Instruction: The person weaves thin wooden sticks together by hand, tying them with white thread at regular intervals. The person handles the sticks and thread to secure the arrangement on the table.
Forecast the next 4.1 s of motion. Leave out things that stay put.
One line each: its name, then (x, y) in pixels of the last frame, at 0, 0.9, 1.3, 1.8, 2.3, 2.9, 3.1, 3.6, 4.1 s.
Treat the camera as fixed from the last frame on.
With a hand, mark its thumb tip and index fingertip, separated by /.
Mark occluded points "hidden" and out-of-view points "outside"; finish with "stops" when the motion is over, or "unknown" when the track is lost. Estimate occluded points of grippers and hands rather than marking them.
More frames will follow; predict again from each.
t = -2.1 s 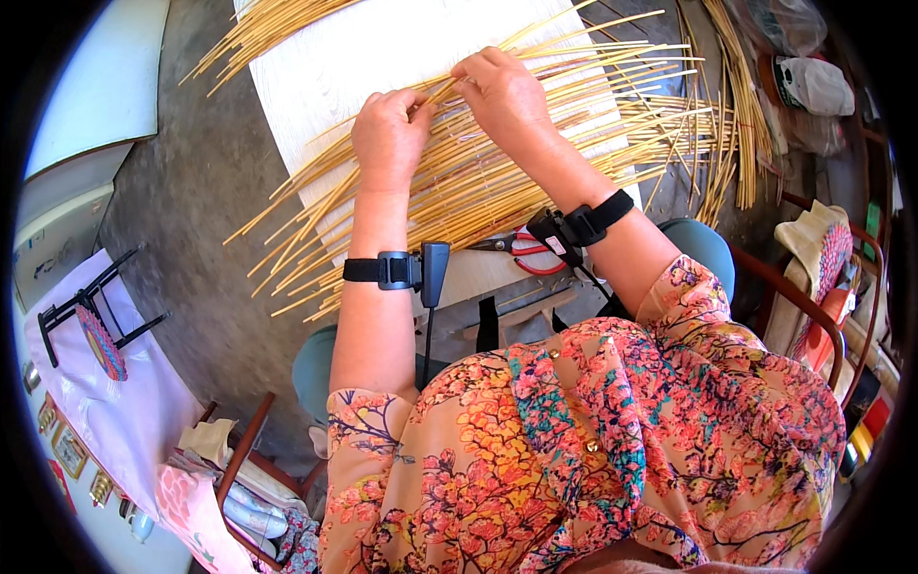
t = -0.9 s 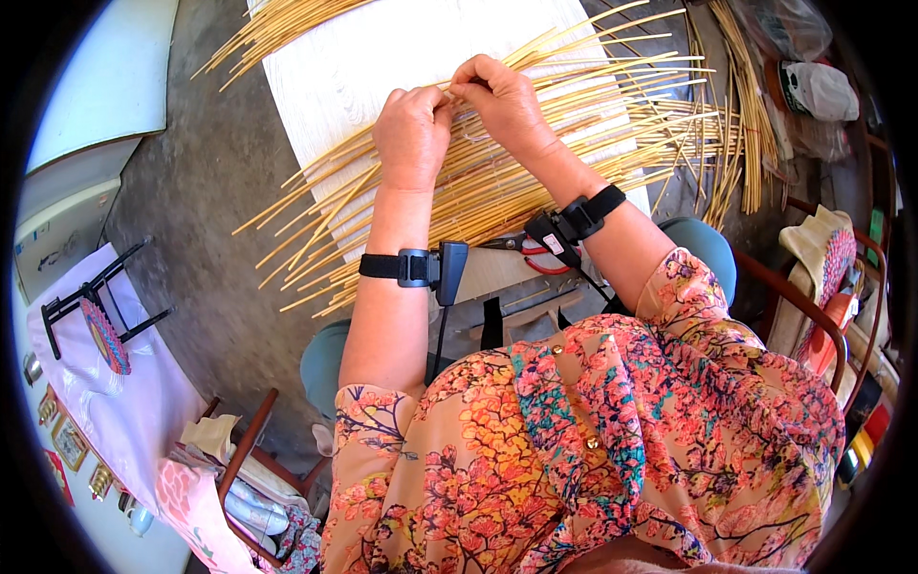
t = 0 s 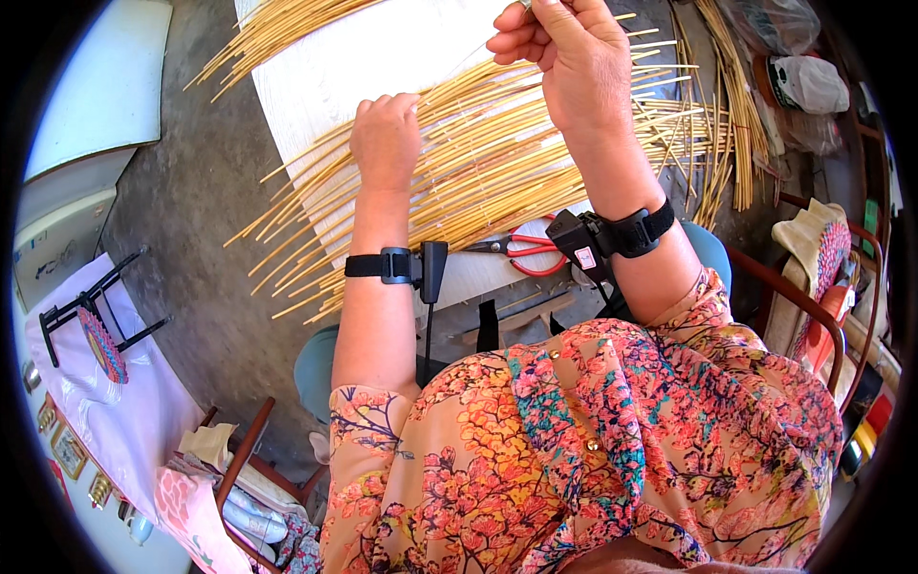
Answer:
white thread with needle: (491, 40) (424, 122) (447, 90) (430, 97) (421, 101) (441, 84) (440, 86) (463, 75) (502, 63)
left hand: (410, 107)/(415, 99) (440, 110)/(427, 126) (415, 109)/(408, 112) (407, 102)/(404, 110) (414, 113)/(409, 116) (404, 113)/(403, 113) (425, 107)/(422, 105) stops
right hand: outside/(535, 1) (436, 104)/(436, 112) (460, 92)/(458, 88) (445, 99)/(441, 95) (431, 99)/(429, 91) (448, 77)/(446, 78) (448, 78)/(446, 80) (466, 66)/(464, 69) (533, 52)/(528, 54)

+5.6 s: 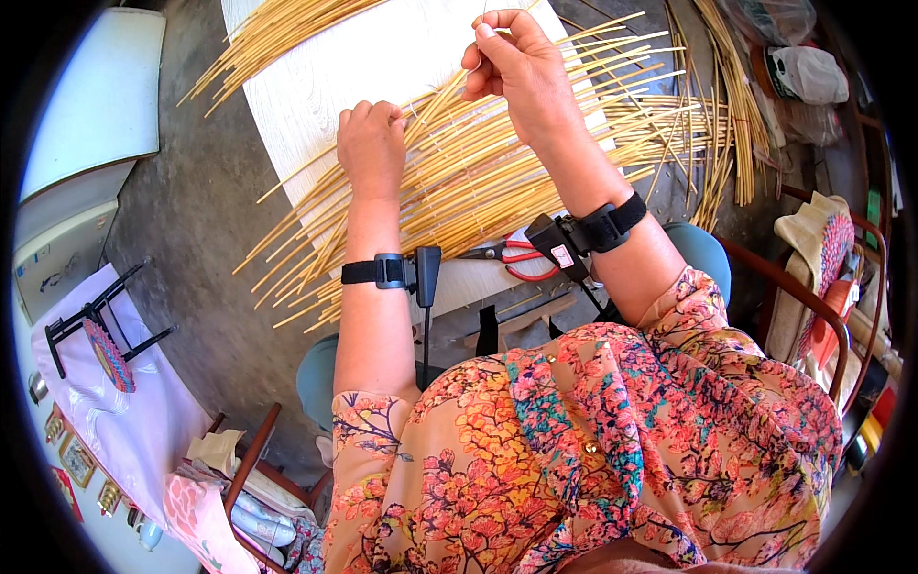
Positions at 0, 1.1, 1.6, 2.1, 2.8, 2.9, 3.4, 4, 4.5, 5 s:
mat of thin wooden sticks: (462, 169) (471, 168) (459, 170) (460, 172) (447, 142) (449, 140) (450, 154) (453, 170) (455, 185) (454, 186)
white thread with needle: (478, 43) (436, 84) (438, 94) (434, 107) (452, 50) (448, 73) (443, 96) (458, 96) (458, 120) (477, 123)
left hand: (399, 119)/(396, 118) (441, 140)/(444, 134) (414, 140)/(415, 121) (417, 135)/(416, 126) (376, 125)/(381, 114) (398, 141)/(397, 124) (438, 177)/(436, 147) (397, 136)/(395, 133) (413, 146)/(411, 143) (408, 136)/(408, 132)
right hand: (482, 28)/(474, 33) (469, 41)/(469, 43) (451, 102)/(452, 96) (446, 112)/(448, 107) (457, 46)/(463, 44) (452, 69)/(455, 65) (459, 117)/(462, 113) (465, 70)/(466, 71) (457, 108)/(456, 114) (476, 95)/(473, 100)

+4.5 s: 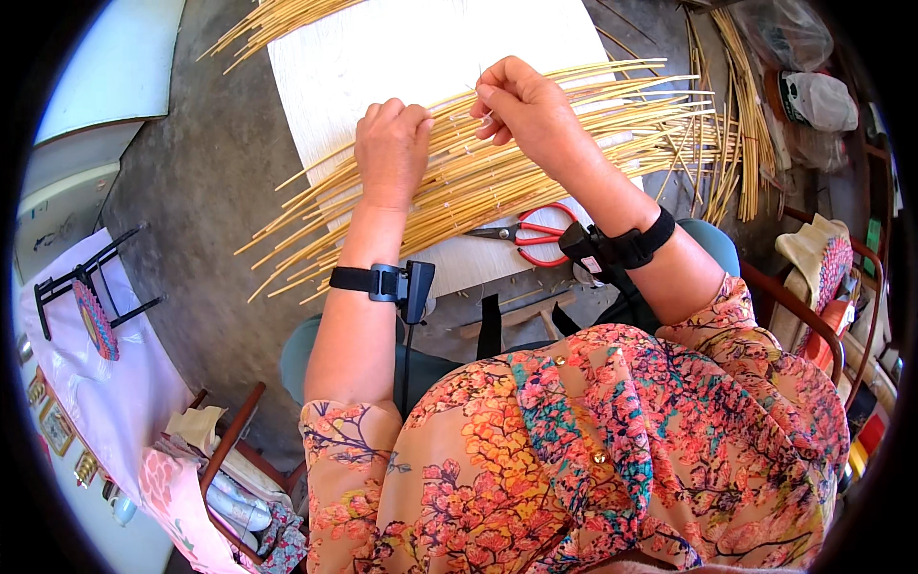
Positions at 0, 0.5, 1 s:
white thread with needle: (480, 98) (500, 102) (491, 109)
right hand: (481, 86)/(479, 92) (503, 75)/(498, 79) (502, 77)/(496, 83)

